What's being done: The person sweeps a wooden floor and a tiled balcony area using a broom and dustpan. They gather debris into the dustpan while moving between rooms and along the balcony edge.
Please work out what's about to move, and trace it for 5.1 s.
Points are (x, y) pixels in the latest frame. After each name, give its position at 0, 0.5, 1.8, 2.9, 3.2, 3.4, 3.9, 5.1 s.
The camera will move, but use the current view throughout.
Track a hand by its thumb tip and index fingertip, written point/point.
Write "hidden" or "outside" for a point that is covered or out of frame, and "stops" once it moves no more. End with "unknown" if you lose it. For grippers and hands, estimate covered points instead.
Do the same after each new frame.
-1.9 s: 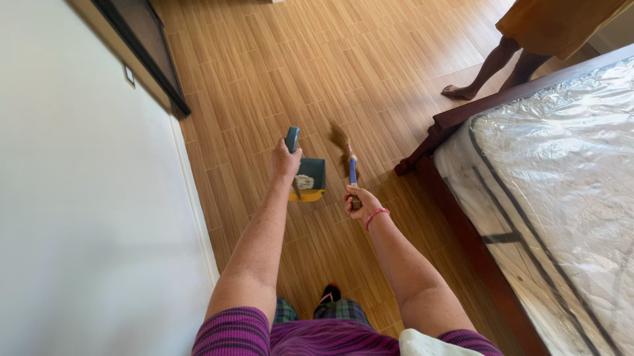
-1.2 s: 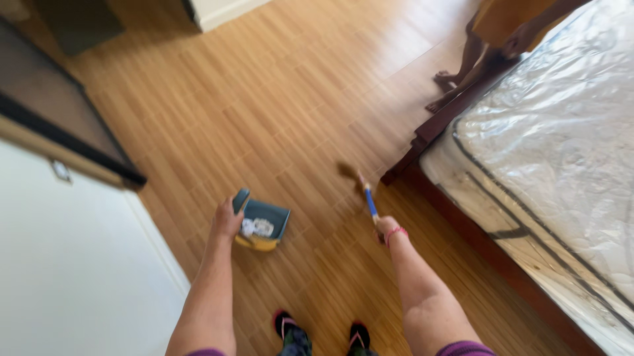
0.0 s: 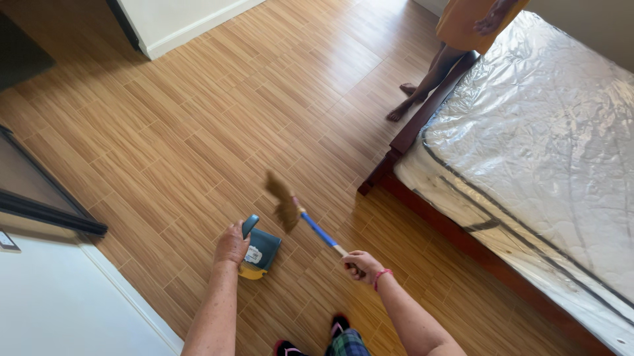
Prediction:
grass broom with blue handle: (303, 215) (355, 226) (352, 202) (310, 100) (313, 78) (319, 54) outside outside
teal and yellow long-handled dustpan: (258, 253) (252, 246) (269, 227) (228, 91) (230, 63) (237, 40) outside outside
left hand: (250, 231)/(244, 221) (239, 231)/(229, 222) (236, 223)/(226, 212) (203, 92)/(195, 90) (204, 54)/(196, 57) (213, 30)/(206, 32) outside outside
right hand: (341, 257)/(344, 257) (353, 247)/(358, 256) (373, 237)/(376, 239) (323, 137)/(325, 139) (326, 112)/(328, 114) (330, 84)/(331, 85) (331, 32)/(333, 34) outside

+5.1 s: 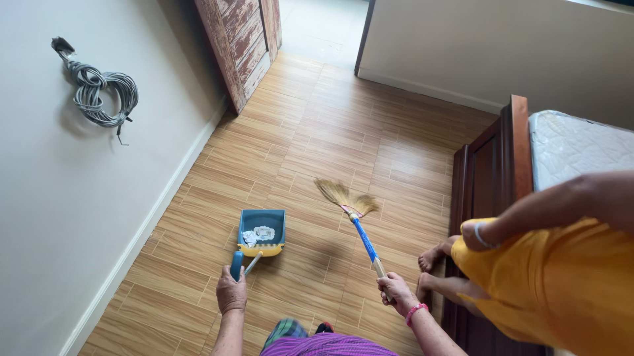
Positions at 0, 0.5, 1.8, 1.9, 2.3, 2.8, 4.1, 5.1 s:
grass broom with blue handle: (357, 222) (365, 155) (348, 7) outside outside outside outside outside
teal and yellow long-handled dustpan: (262, 233) (266, 189) (292, 28) (287, 18) outside outside outside outside
left hand: (243, 265)/(233, 269) (259, 196)/(247, 203) (282, 39)/(275, 47) (278, 29)/(271, 37) (276, 9)/(269, 15) outside outside outside
right hand: (376, 278)/(379, 280) (385, 203)/(387, 206) (372, 35)/(373, 36) (367, 26)/(369, 27) outside outside outside outside

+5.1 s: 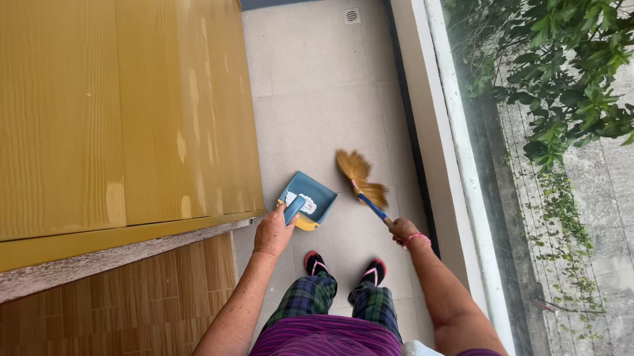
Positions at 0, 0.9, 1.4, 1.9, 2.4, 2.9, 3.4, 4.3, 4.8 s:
grass broom with blue handle: (363, 196) (353, 155) (397, 96) (376, 96) (356, 116) (395, 17) (336, 51) outside outside
teal and yellow long-handled dustpan: (307, 202) (318, 176) (327, 161) (324, 137) (316, 125) (310, 108) (308, 70) outside outside
left hand: (297, 216)/(285, 211) (288, 220)/(280, 217) (293, 212)/(282, 205) (301, 169)/(291, 166) (291, 154)/(281, 150) (286, 148)/(277, 145) (290, 113)/(280, 109) (279, 12)/(268, 8) (281, 8)/(265, 6)
right hand: (386, 226)/(386, 230) (408, 172)/(403, 171) (432, 122)/(430, 124) (455, 115)/(450, 115) (414, 122)/(406, 121) (430, 39)/(429, 42) (407, 45)/(399, 45) outside outside

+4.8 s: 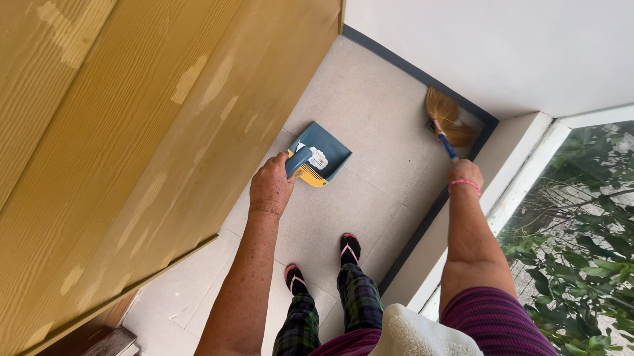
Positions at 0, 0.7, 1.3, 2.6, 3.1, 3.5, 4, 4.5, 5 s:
grass broom with blue handle: (443, 136) (328, 133) (418, 180) (280, 206) (414, 242) (332, 233) (410, 218) (295, 237) (312, 207)
teal and yellow long-handled dustpan: (319, 156) (308, 164) (276, 205) (222, 247) (230, 266) (242, 265) (232, 275) (229, 286) (192, 308)
left hand: (298, 172)/(284, 158) (292, 181)/(281, 164) (242, 237)/(235, 230) (191, 275)/(181, 270) (182, 299)/(173, 290) (191, 302)/(182, 295) (191, 301)/(182, 294) (189, 299)/(180, 294) (155, 353)/(148, 350)
right hand: (456, 161)/(459, 168) (377, 166)/(371, 159) (435, 224)/(434, 222) (332, 235)/(325, 224) (434, 306)/(440, 302) (360, 283)/(360, 276) (441, 285)/(445, 279) (340, 274)/(342, 268) (360, 252)/(365, 244)

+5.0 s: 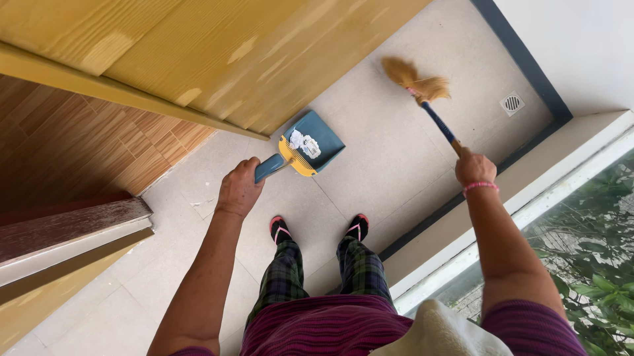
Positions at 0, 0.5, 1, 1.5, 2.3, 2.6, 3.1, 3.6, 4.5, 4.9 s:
grass broom with blue handle: (425, 105) (320, 135) (392, 192) (327, 186) (381, 249) (303, 233) (330, 188) (250, 211) (242, 223) (275, 204)
teal and yellow long-handled dustpan: (310, 144) (253, 162) (248, 174) (260, 190) (261, 222) (249, 223) (202, 220) (178, 217) (170, 223) (148, 228)
left hand: (262, 174)/(257, 169) (230, 181)/(224, 170) (225, 189)/(221, 176) (234, 199)/(228, 183) (215, 230)/(211, 221) (216, 222)/(215, 210) (159, 238)/(153, 228) (154, 221)/(145, 206) (157, 228)/(149, 213) (159, 221)/(154, 214)
right hand: (461, 158)/(463, 155) (347, 173)/(348, 168) (416, 263)/(420, 255) (344, 233)/(344, 226) (379, 295)/(382, 291) (322, 292)/(323, 284) (348, 243)/(349, 237) (287, 263)/(289, 256) (280, 282)/(285, 273) (296, 241)/(302, 235)

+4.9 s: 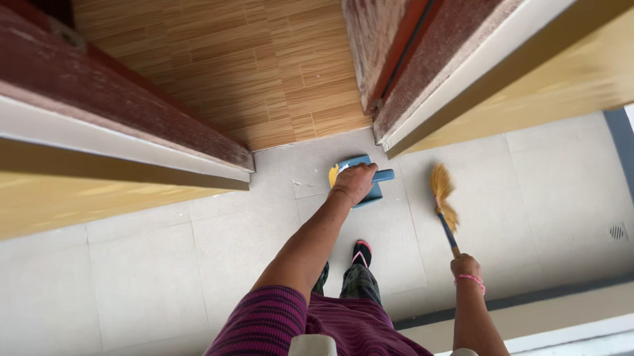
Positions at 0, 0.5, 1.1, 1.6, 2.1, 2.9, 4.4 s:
grass broom with blue handle: (442, 215) (386, 205) (258, 246) (114, 298) (28, 298) outside outside
teal and yellow long-handled dustpan: (358, 182) (336, 190) (197, 302) outside outside outside outside
left hand: (372, 181)/(372, 172) (331, 211)/(326, 199) outside outside outside outside outside
right hand: (455, 255)/(455, 253) (458, 240)/(464, 238) (324, 218)/(327, 209) (170, 262)/(164, 253) (59, 267)/(64, 259) outside outside

